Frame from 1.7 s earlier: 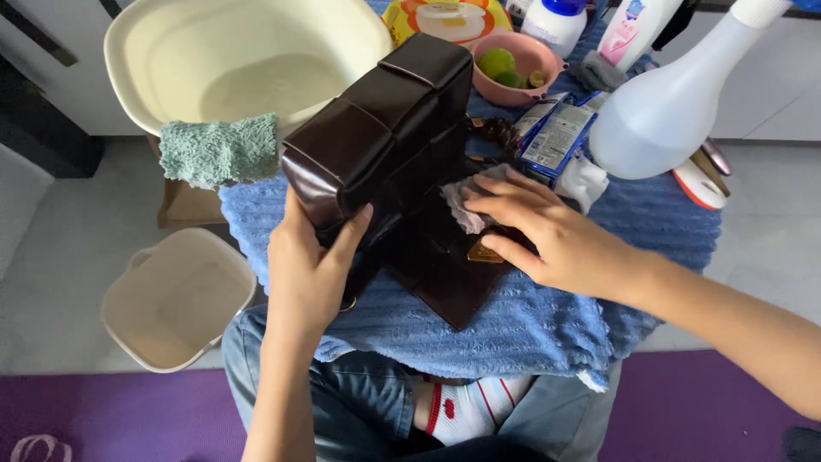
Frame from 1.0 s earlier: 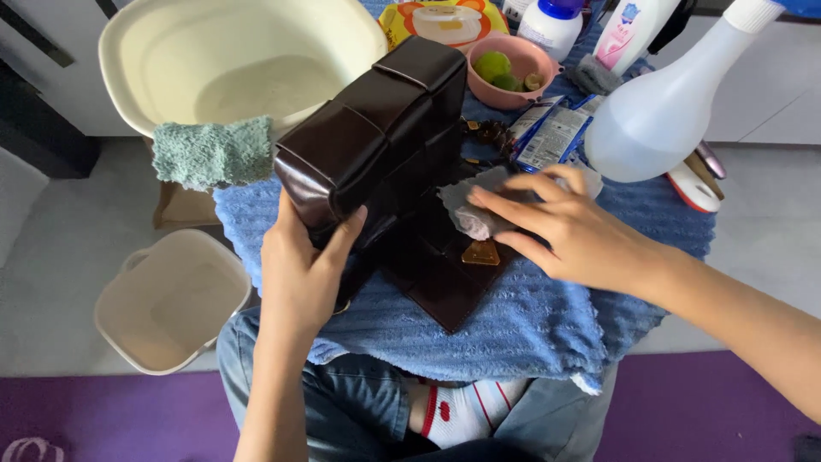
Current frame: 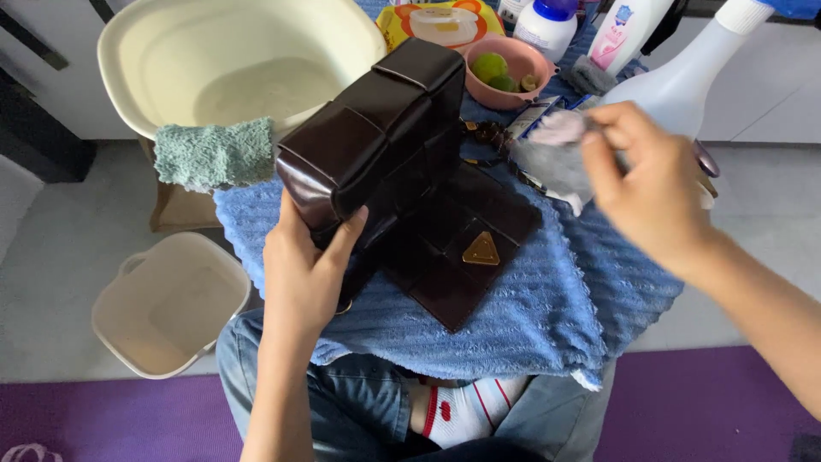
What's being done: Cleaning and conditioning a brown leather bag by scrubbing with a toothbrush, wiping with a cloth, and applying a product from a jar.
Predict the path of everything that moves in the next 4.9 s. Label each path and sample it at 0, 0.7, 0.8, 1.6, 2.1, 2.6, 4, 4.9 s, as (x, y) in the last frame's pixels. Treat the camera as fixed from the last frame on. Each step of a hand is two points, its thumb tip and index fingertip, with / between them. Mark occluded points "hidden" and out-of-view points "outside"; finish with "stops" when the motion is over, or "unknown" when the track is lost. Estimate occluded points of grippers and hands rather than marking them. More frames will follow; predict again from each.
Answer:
small gray cloth: (554, 154) (506, 207) (504, 211) (512, 196) (514, 158) (473, 230) (443, 232) (441, 293)
left hand: (358, 218)/(332, 189) (362, 221)/(335, 193) (360, 220)/(334, 193) (363, 221)/(339, 192) (362, 219)/(334, 188) (360, 219)/(333, 187) (363, 218)/(334, 185) (360, 211)/(314, 166)
right hand: (591, 140)/(581, 122) (527, 224)/(501, 215) (516, 234)/(490, 224) (531, 197)/(520, 187) (549, 162)/(535, 154) (504, 215)/(490, 221) (463, 209)/(452, 214) (472, 308)/(447, 327)

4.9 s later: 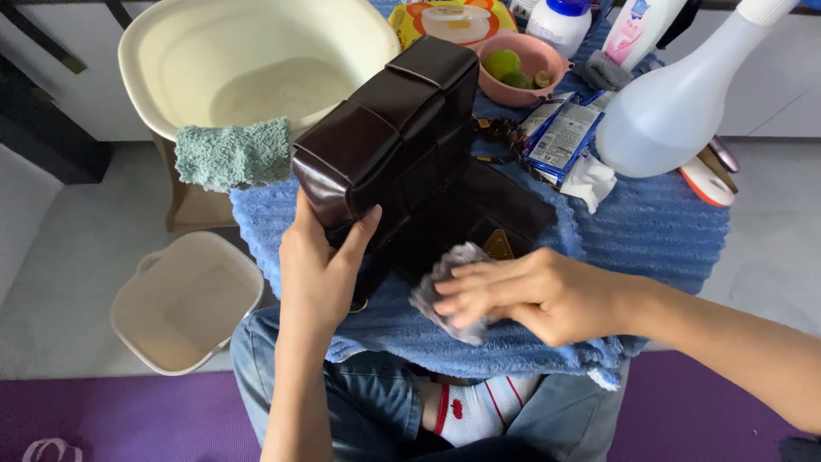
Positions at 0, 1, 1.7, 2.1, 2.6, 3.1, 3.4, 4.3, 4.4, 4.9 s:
small gray cloth: (452, 290) (450, 274) (412, 261) (490, 303) (480, 160) (530, 241) (496, 294) (470, 243) (466, 245) (469, 220)
left hand: (370, 209)/(325, 166) (367, 217)/(345, 192) (374, 212)/(340, 178) (371, 211)/(342, 180) (367, 216)/(346, 196) (369, 217)/(348, 198) (371, 215)/(349, 196) (375, 215)/(345, 185) (374, 215)/(341, 181) (374, 217)/(350, 192)
right hand: (483, 305)/(458, 324) (493, 303)/(422, 299) (435, 279)/(389, 278) (534, 289)/(490, 335) (512, 169)/(477, 132) (578, 253)/(518, 247) (506, 325)/(485, 289) (498, 238)/(460, 237) (485, 226)/(452, 233) (507, 209)/(469, 215)

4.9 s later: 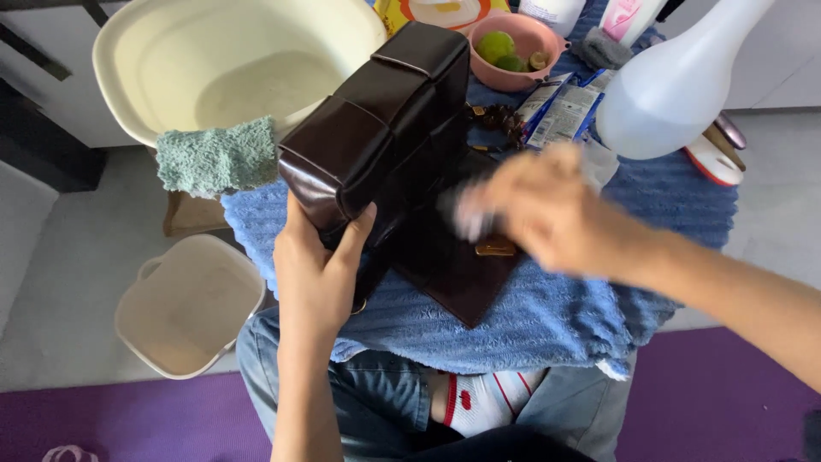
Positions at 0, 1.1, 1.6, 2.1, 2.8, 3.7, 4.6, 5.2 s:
small gray cloth: (467, 212) (512, 248) (508, 204) (550, 225) (503, 222) (485, 299) (726, 235) (676, 197)
left hand: (367, 215)/(340, 189) (365, 212)/(342, 191) (365, 214)/(341, 189) (366, 216)/(333, 187) (515, 335)/(418, 221) (380, 272)/(356, 229) (469, 404)/(459, 352) (467, 391)/(455, 346)
right hand: (506, 197)/(466, 207) (540, 270)/(531, 260) (526, 225)/(525, 227) (586, 218)/(597, 251) (553, 202)/(538, 207) (545, 308)/(491, 330) (776, 215)/(749, 193) (673, 179)/(686, 169)

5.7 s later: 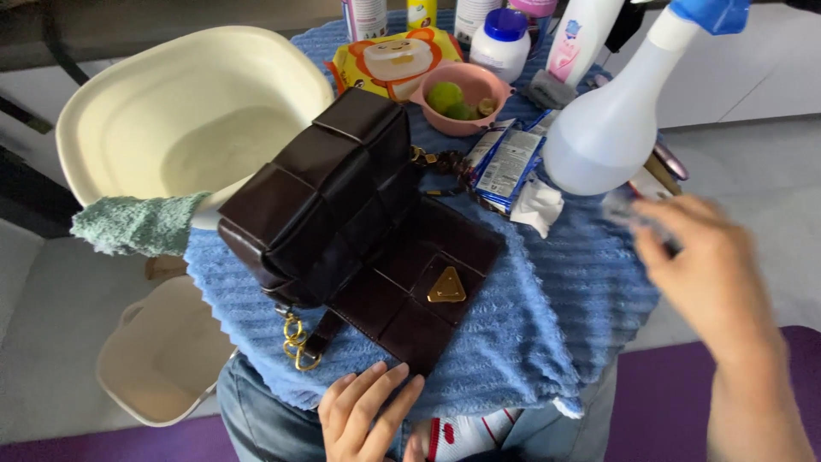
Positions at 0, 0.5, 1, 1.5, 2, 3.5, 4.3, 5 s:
small gray cloth: (631, 214) (434, 287) (429, 254) (444, 324) (462, 229) (652, 204) (629, 220) (610, 233)
left hand: (427, 428)/(421, 384) (430, 427)/(423, 378) (426, 427)/(425, 376) (427, 426)/(426, 376) (423, 419)/(426, 379) (395, 390)/(408, 383) (421, 415)/(422, 373) (429, 422)/(429, 379)
right hand: (648, 238)/(637, 205) (462, 264)/(428, 283) (466, 211)/(429, 245) (474, 306)/(449, 330) (496, 221)/(460, 212) (677, 220)/(684, 205) (480, 14)/outside outside

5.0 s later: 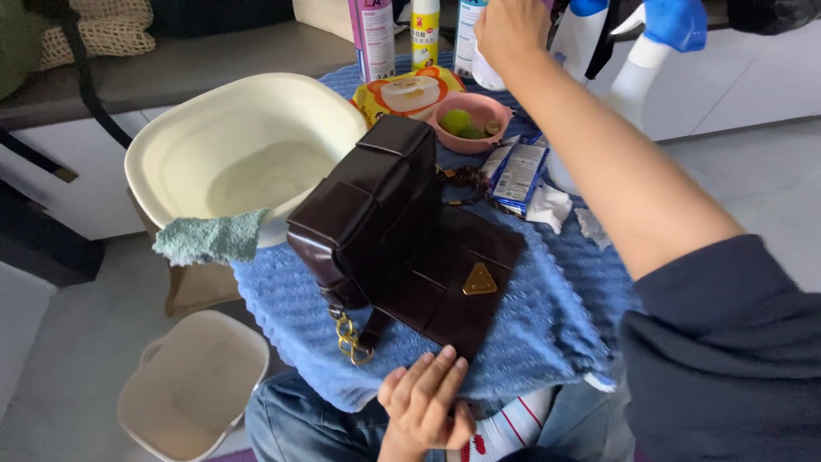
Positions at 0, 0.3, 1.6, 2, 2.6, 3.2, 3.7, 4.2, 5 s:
white plastic jar: (491, 67) hidden (468, 307) (462, 311) (467, 326) (445, 302) (465, 308) (471, 310) (455, 302)
blue jar lid: hidden hidden (501, 272) (498, 273) (507, 294) (574, 260) (561, 277) stops
left hand: (466, 401)/(463, 361) (462, 386)/(439, 344) (516, 334)/(460, 262) (515, 351)/(468, 267) (502, 372)/(479, 290) (486, 335)/(424, 251) (485, 342)/(455, 257) (482, 352)/(464, 260) (475, 344)/(436, 256)

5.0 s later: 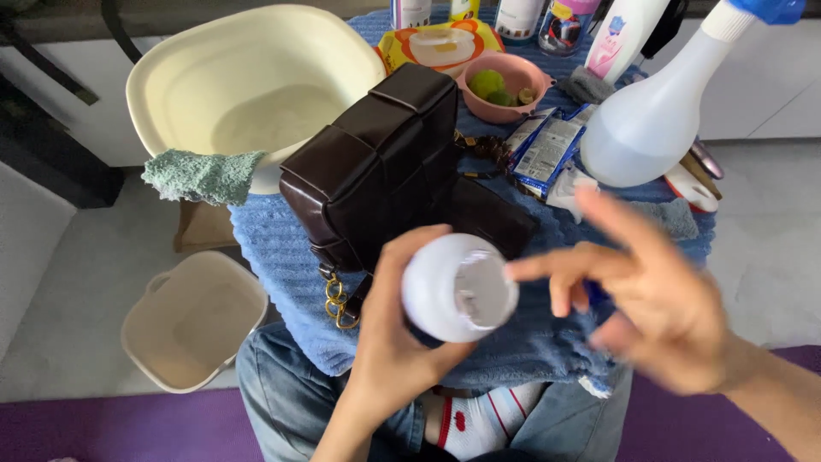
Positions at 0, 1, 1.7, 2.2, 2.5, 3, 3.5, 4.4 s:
white plastic jar: (458, 287) (337, 370) (330, 363) stops
left hand: (473, 335)/(441, 235) (382, 415)/(334, 319) (362, 410)/(333, 309) stops
right hand: (580, 335)/(537, 258) (425, 328)/(396, 248) (432, 338)/(396, 252) (410, 325)/(380, 238) (412, 327)/(381, 246) (432, 314)/(405, 234) (441, 293)/(413, 231) (413, 300)/(387, 231)

